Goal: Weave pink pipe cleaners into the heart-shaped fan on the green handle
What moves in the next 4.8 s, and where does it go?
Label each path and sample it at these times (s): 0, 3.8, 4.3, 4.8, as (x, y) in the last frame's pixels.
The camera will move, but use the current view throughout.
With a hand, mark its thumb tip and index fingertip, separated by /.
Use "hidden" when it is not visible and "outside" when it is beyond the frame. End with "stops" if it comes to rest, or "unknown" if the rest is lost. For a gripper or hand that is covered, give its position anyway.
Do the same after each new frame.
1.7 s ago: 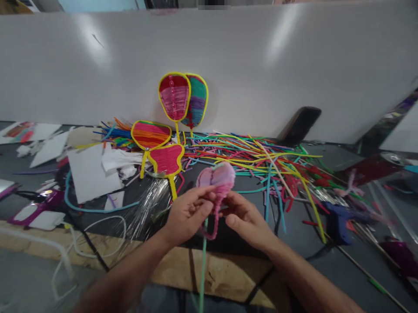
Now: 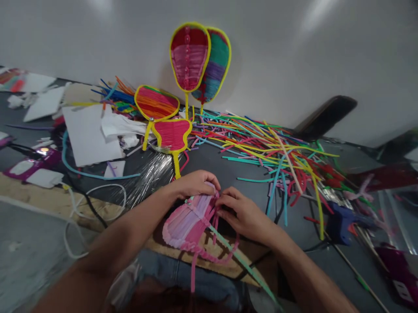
pink woven pipe-cleaner fan with green handle: (195, 226) (202, 208) stops
right hand: (220, 211)/(214, 209) (231, 197)/(220, 189) (237, 195)/(223, 185) (232, 187)/(229, 183)

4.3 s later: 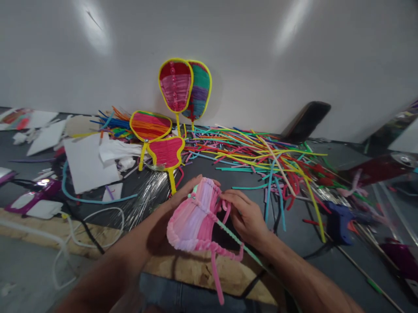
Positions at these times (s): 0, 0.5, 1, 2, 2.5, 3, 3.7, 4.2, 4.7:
pink woven pipe-cleaner fan with green handle: (199, 221) (200, 222) (201, 223) (201, 223) (232, 186) (217, 234) (207, 258) (199, 247) (202, 234)
right hand: (232, 205)/(217, 197) (225, 199)/(224, 194) (221, 208)/(223, 208) (228, 222)/(223, 223) (242, 201)/(236, 204) (240, 218)/(228, 223) (235, 225)/(231, 233) (227, 220)/(226, 223) (224, 210)/(226, 212)

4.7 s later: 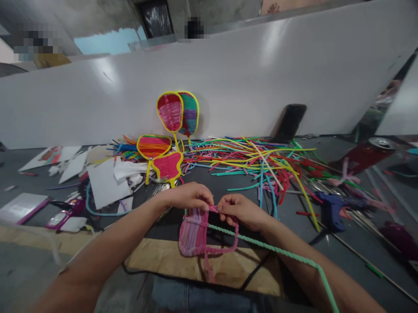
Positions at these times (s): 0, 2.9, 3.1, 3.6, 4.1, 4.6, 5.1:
pink woven pipe-cleaner fan with green handle: (199, 230) (208, 194) (221, 177) (225, 175) (222, 172) (211, 168) (213, 165)
left hand: (209, 210)/(214, 210) (207, 183)/(210, 183) (214, 190)/(211, 184) (217, 189)/(214, 183) (215, 185)/(210, 180) (204, 177)/(204, 177) (198, 175)/(198, 176)
right hand: (216, 207)/(219, 211) (217, 198)/(215, 203) (218, 196)/(216, 201) (216, 202)/(216, 202) (222, 191)/(219, 195) (219, 195)/(219, 193) (218, 195)/(220, 200)

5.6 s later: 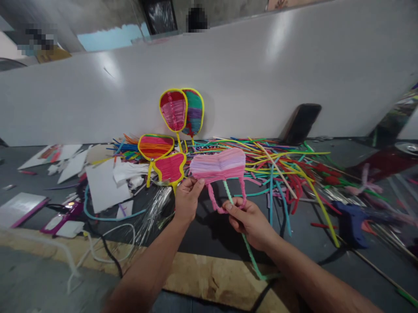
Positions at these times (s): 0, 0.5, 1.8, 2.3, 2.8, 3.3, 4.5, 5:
pink woven pipe-cleaner fan with green handle: (219, 170) (220, 171) (240, 207) (245, 209) (245, 209) (244, 209) (231, 190) (230, 190)
left hand: (203, 179)/(204, 180) (210, 184)/(208, 179) (229, 205)/(232, 201) (225, 211)/(232, 196) (224, 211)/(237, 206) (226, 209)/(233, 207) (224, 194)/(223, 193) (224, 196)/(220, 201)
right hand: (226, 204)/(227, 210) (228, 200)/(230, 207) (240, 194)/(233, 185) (243, 190)/(235, 187) (241, 191)/(235, 191) (240, 191)/(233, 189) (230, 206)/(230, 205) (225, 211)/(227, 207)

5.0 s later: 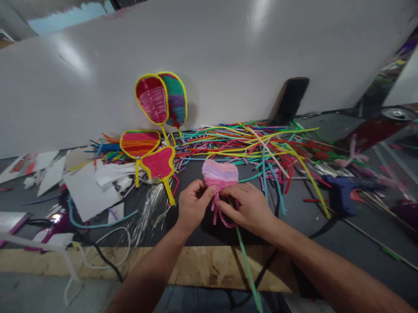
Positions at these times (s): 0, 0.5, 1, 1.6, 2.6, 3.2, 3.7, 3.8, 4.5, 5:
left hand: (215, 187)/(212, 193) (218, 191)/(217, 194) (216, 188)/(217, 186) (217, 188)/(217, 186) (220, 190)/(214, 178) (219, 190)/(214, 178) (221, 191)/(215, 181) (221, 191)/(215, 181) (222, 198)/(217, 180) (223, 198)/(215, 178)
right hand: (218, 202)/(220, 198) (227, 203)/(225, 198) (225, 203)/(219, 189) (231, 203)/(217, 191) (226, 209)/(213, 195) (226, 206)/(214, 194) (224, 207)/(219, 196) (224, 207)/(222, 195) (223, 207)/(221, 189) (232, 191)/(228, 193)

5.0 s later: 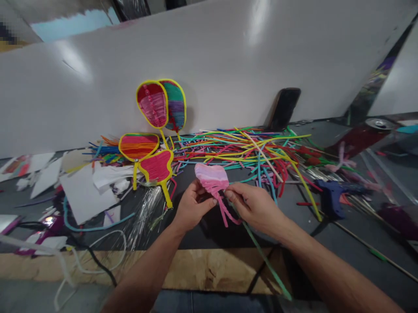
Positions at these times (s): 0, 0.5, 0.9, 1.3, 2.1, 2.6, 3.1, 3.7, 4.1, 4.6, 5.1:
pink woven pipe-cleaner fan with green handle: (213, 182) (214, 183) (210, 181) (208, 178) (207, 177) (205, 178) (206, 178) (205, 177) (206, 177) (222, 179) (225, 181)
left hand: (219, 201)/(212, 181) (218, 199)/(212, 181) (218, 194)/(210, 180) (212, 189)/(205, 176) (214, 194)/(204, 174) (214, 194)/(203, 177) (213, 195)/(204, 174) (216, 196)/(205, 175) (215, 194)/(206, 176) (221, 203)/(216, 181) (218, 201)/(211, 179)
right hand: (229, 194)/(224, 196) (227, 199)/(224, 202) (221, 203)/(216, 202) (216, 212)/(211, 197) (223, 200)/(213, 195) (222, 203)/(211, 198) (222, 201)/(213, 195) (222, 201)/(212, 194) (221, 202)/(213, 195) (221, 196)/(223, 201) (220, 195)/(225, 204)

